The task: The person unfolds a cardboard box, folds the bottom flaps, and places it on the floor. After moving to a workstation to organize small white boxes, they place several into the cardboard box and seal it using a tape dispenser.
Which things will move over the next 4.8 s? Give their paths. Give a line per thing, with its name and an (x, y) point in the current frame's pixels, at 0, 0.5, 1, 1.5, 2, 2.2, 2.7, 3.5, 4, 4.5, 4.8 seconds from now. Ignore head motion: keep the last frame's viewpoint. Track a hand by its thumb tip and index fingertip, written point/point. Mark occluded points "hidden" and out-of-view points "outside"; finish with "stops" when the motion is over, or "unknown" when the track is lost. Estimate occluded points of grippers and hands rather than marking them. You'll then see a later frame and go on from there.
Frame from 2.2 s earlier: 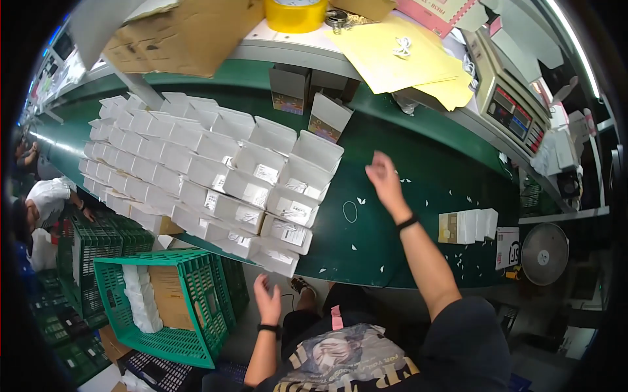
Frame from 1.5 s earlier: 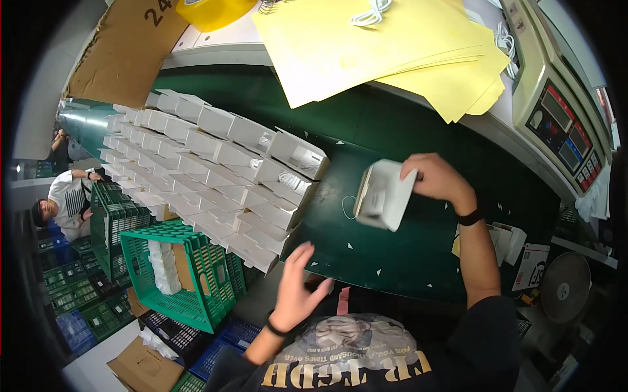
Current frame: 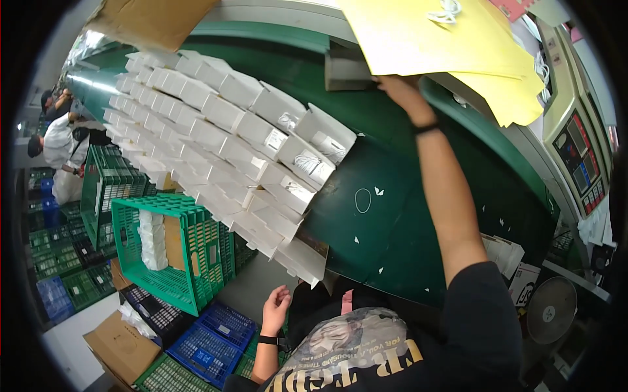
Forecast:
small open white product box: (348, 71) (392, 236) (322, 245) stops
small open white product box: hidden hidden (394, 76) (394, 76) (402, 86) (416, 109) (392, 237) (391, 227) (356, 216) (360, 230) (362, 244)
small open white product box: hidden hidden hidden hidden hidden hidden (437, 239) (428, 257) (397, 174) (440, 195) (403, 182)
left hand: (288, 297)/(285, 286) (264, 252)/(273, 246) (257, 242)/(275, 231) (259, 286)/(260, 276) (268, 293)/(270, 287) (251, 296)/(255, 289) (391, 272)/(402, 254) (400, 260)/(414, 238) (356, 236)/(358, 221) (355, 249)/(360, 233) (358, 268)/(362, 250)
right hand: (376, 74)/(377, 67) (403, 215)/(402, 215) (330, 217)/(319, 221) (400, 40)/(409, 32) (401, 51)/(407, 41) (420, 75)/(432, 72) (398, 256)/(416, 258) (445, 261)/(463, 240) (429, 169)/(435, 149) (466, 197)/(475, 183) (440, 183)/(448, 170)

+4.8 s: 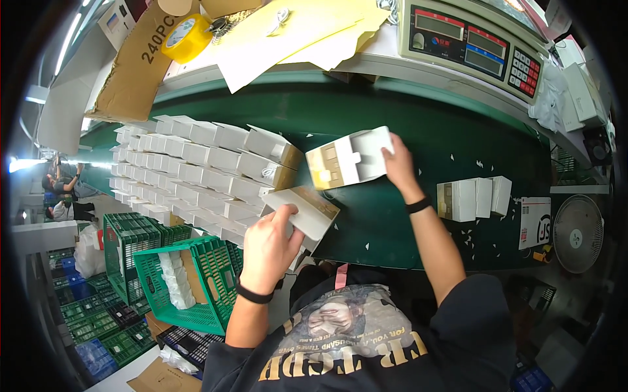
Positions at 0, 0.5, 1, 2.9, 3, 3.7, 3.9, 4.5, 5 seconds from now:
small open white product box: (304, 213) (290, 258) (306, 212) (287, 202) stops
small open white product box: (349, 160) (387, 165) (336, 150) (291, 177) stops
small open white product box: hidden hidden hidden (343, 78) (343, 78) (397, 67) (379, 87) (317, 124) (306, 123)
left hand: (298, 229)/(293, 212) (271, 286)/(267, 268) (310, 210)/(301, 201) (285, 258)/(294, 251) (286, 259)/(295, 252) (288, 285)/(293, 281) (284, 282)/(290, 279) (285, 260)/(295, 255) (280, 284)/(286, 278)
right hand: (383, 148)/(387, 134) (418, 157)/(422, 143) (353, 135)/(349, 122) (318, 138)/(313, 146) (314, 138)/(308, 146) (399, 68)/(404, 62) (384, 90)/(388, 85) (310, 142)/(319, 143) (365, 58)/(369, 40)

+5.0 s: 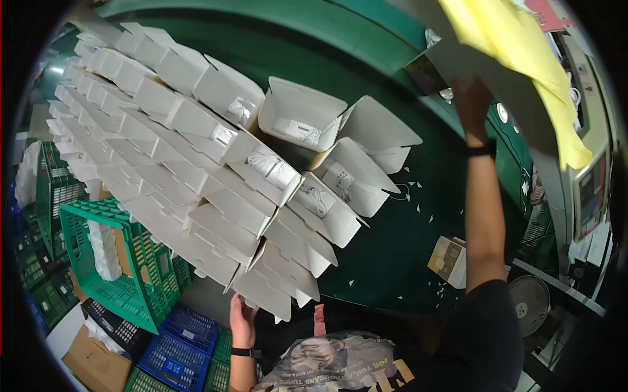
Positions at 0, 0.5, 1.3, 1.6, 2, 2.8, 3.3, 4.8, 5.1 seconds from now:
small open white product box: (437, 71) (450, 117) (355, 290) (329, 292) (333, 305) stops
left hand: (236, 299)/(242, 290) (230, 311)/(236, 304) (206, 313)/(211, 307) (213, 303)/(214, 293) (261, 359)/(269, 350) outside (184, 341)/(185, 337) (58, 282)/(59, 279) (47, 262)/(49, 260)
right hand: (455, 77)/(473, 64) (480, 146)/(484, 138) (380, 295)/(369, 286) (348, 289)/(334, 281) (283, 379)/(284, 377) outside/(294, 391) (250, 325)/(253, 325) (139, 296)/(138, 288) (71, 279)/(73, 275)

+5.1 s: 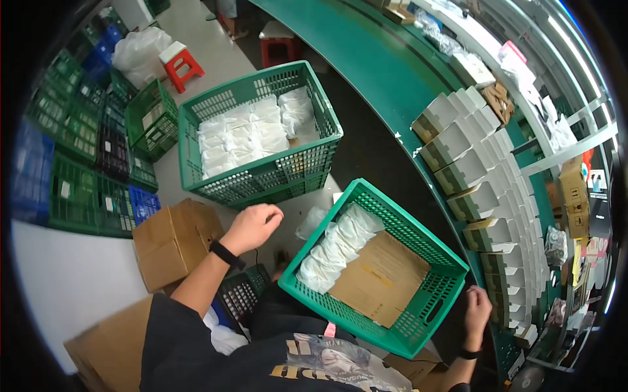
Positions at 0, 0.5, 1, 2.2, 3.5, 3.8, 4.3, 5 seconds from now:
small white printed product box: hidden hidden (348, 203) (354, 182) (382, 146) (392, 113) (419, 124) (419, 122)
left hand: (280, 220)/(280, 220) (327, 201)/(327, 202) (336, 202)/(329, 201) (352, 186)/(356, 185) (371, 106)/(380, 109) (393, 86)/(394, 88) (428, 94)/(420, 96) (396, 276)/(409, 267)
right hand: (472, 290)/(471, 287) (397, 206)/(397, 209) (392, 209)/(392, 208) (389, 208)/(390, 208) (382, 335)/(380, 331) (379, 361)/(377, 358) (353, 378)/(354, 375) (378, 368)/(376, 366)

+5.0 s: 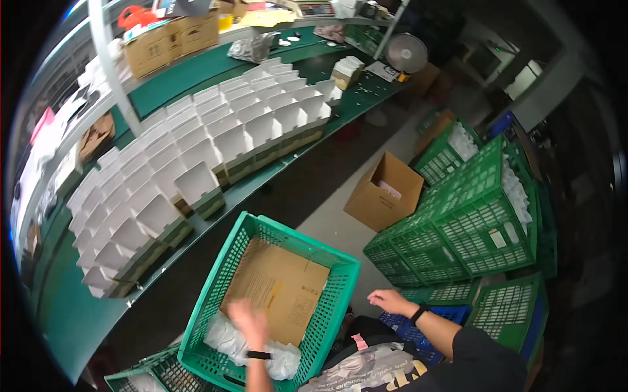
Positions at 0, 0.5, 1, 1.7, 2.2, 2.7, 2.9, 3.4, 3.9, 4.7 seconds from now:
left hand: (259, 315)/(247, 302) (311, 329)/(295, 323) (343, 375)/(338, 388) (375, 195)/(370, 202) (351, 140)/(350, 145) (359, 118)/(356, 122) (364, 115)/(360, 118) (383, 88)/(380, 90) (366, 80)/(363, 82) (355, 79)/(349, 86)
right hand: (373, 301)/(371, 299) (399, 251)/(397, 248) (385, 216)/(383, 218) (392, 161)/(390, 163) (389, 175)/(389, 178) (403, 160)/(400, 163) (407, 159)/(405, 163) (418, 101)/(415, 103) (395, 83)/(391, 85) (325, 70)/(321, 76)

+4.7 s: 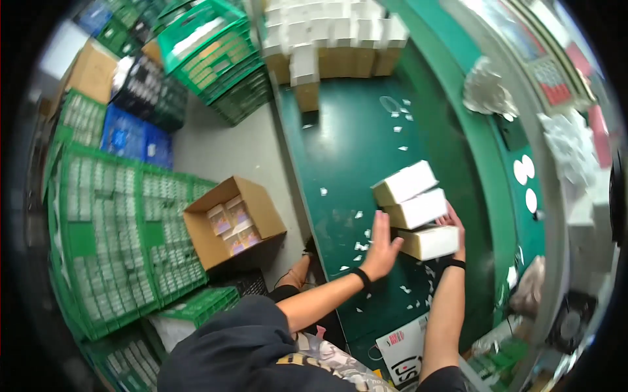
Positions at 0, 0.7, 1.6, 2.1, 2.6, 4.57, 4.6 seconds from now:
pair of closed white product boxes: (422, 225) (341, 267) (264, 229) (265, 225) (270, 226) (229, 210) (229, 210)
closed white product box: (404, 183) (404, 183) hidden hidden hidden (287, 186) (269, 188)
left hand: (403, 241)/(388, 215) (307, 277)/(310, 236) (254, 228)/(265, 231) (252, 222)/(262, 229) (263, 225)/(268, 233) (228, 241)/(228, 235) (228, 243)/(228, 237)
right hand: (457, 216)/(448, 210) (390, 275)/(385, 261) (272, 213)/(274, 225) (277, 218)/(285, 227) (274, 220)/(287, 227) (294, 196)/(284, 162) (275, 197)/(266, 164)

